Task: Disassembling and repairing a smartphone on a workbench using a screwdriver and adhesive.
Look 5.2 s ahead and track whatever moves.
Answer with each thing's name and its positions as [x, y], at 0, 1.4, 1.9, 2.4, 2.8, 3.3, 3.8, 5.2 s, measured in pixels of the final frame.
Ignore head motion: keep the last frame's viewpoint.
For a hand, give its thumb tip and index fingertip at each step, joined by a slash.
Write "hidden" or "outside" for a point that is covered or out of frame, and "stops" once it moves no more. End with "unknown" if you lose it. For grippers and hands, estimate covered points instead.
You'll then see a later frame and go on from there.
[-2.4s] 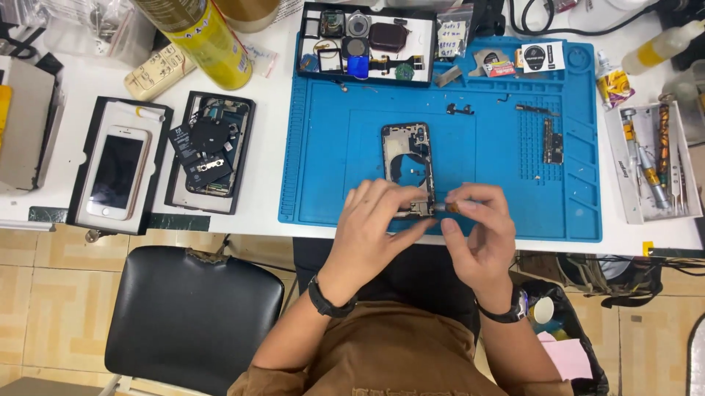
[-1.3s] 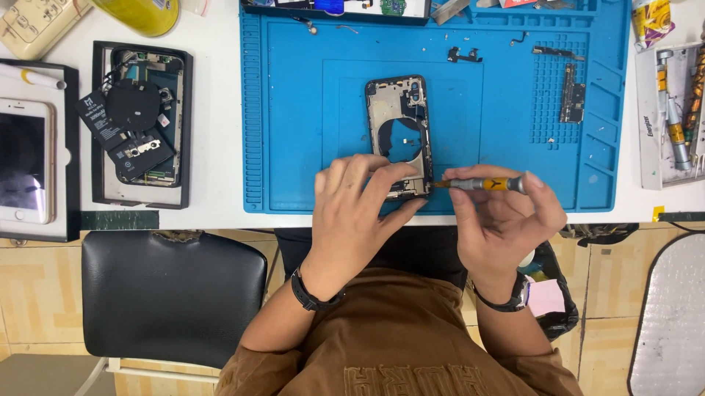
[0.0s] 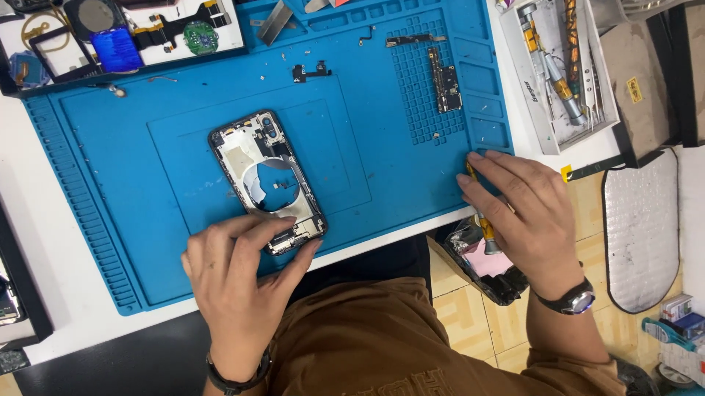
silver and yellow Y-marked screwdriver: [483, 211] [332, 224] [314, 219] [315, 220] [314, 218] [341, 211] [395, 223] [297, 258]
left hand: [316, 239]/[285, 219] [298, 241]/[271, 221] [285, 234]/[271, 217] [287, 238]/[272, 222] [290, 239]/[273, 220] [289, 234]/[274, 215] [284, 227]/[277, 210] [281, 275]/[278, 253]
right hand: [465, 189]/[461, 179] [329, 228]/[338, 223] [319, 223]/[309, 218] [318, 226]/[313, 218] [319, 213]/[312, 219] [327, 221]/[327, 209] [360, 230]/[363, 218] [276, 276]/[311, 246]

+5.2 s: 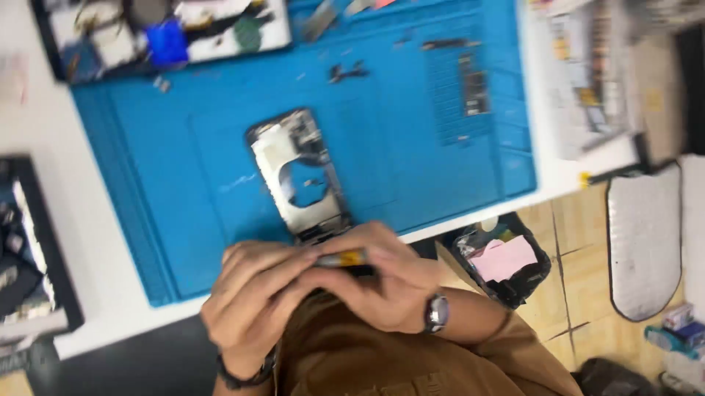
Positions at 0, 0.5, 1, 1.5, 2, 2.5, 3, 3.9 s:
silver and yellow Y-marked screwdriver: [336, 260] [207, 252] [201, 237] [202, 236] [208, 241] [278, 260] [288, 259] [286, 263]
worn brownish-yellow screwdriver: hidden hidden hidden hidden hidden [601, 53] [552, 99] [381, 258]
left hand: [315, 276]/[312, 253] [250, 252]/[220, 239] [229, 260]/[215, 221] [230, 257]/[212, 221] [235, 264]/[227, 228] [329, 271]/[280, 273] [321, 268]/[276, 272] [319, 266]/[273, 272]
right hand: [314, 277]/[369, 250] [659, 111]/[663, 87] [675, 82]/[662, 67] [665, 125]/[640, 91] [622, 100]/[624, 94] [597, 73]/[607, 80] unknown

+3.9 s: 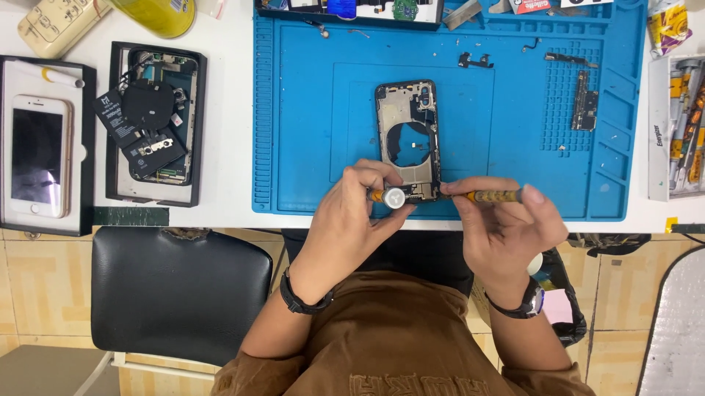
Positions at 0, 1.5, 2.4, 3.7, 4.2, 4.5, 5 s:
silver and yellow Y-marked screwdriver: [383, 197] [311, 131] [300, 141] stops
worn brownish-yellow screwdriver: [490, 196] [486, 213] [498, 199] [598, 243] [595, 253] [603, 255] [608, 260]
left hand: [411, 207]/[380, 193] [321, 144]/[312, 130] [421, 204]/[420, 168] [422, 201]/[418, 165] [419, 202]/[418, 170] stops
right hand: [459, 194]/[518, 195] [463, 218]/[498, 215] [474, 199]/[543, 199] [574, 213]/[583, 199] [576, 231]/[581, 218] [579, 228]/[585, 216] [583, 236]/[584, 229]

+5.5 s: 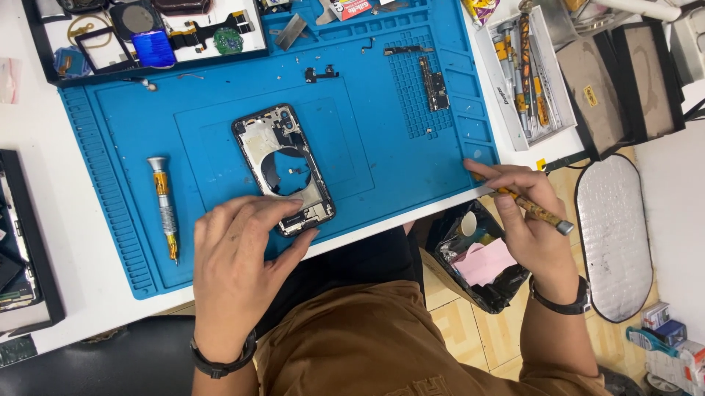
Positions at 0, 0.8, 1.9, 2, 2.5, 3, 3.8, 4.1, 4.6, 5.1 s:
silver and yellow Y-marked screwdriver: [165, 208] [165, 208] [165, 208] [165, 208] [182, 201] [404, 218] [368, 193] [353, 214] stops
worn brownish-yellow screwdriver: [527, 205] [501, 216] [592, 80] [598, 70] hidden hidden hidden hidden hidden hidden
left hand: [312, 232]/[294, 207] [312, 230]/[297, 210] [328, 229]/[314, 201] [331, 234]/[311, 205] [181, 234]/[134, 217] [351, 274]/[322, 249] [302, 213]/[285, 184] [301, 214]/[284, 185] [303, 217]/[284, 186] [303, 222]/[287, 189]
right hand: [498, 193]/[491, 189] [472, 205]/[476, 196] unknown

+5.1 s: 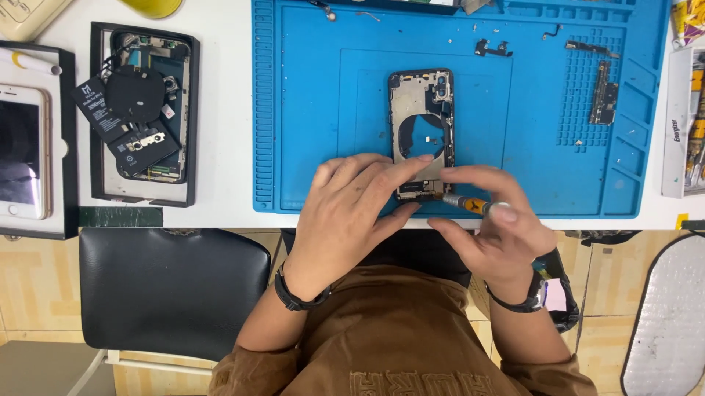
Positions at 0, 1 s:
silver and yellow Y-marked screwdriver: [468, 204] [611, 263]
left hand: [414, 197]/[423, 160] [427, 206]/[433, 168]
right hand: [439, 214]/[499, 205] [579, 230]/[599, 223]

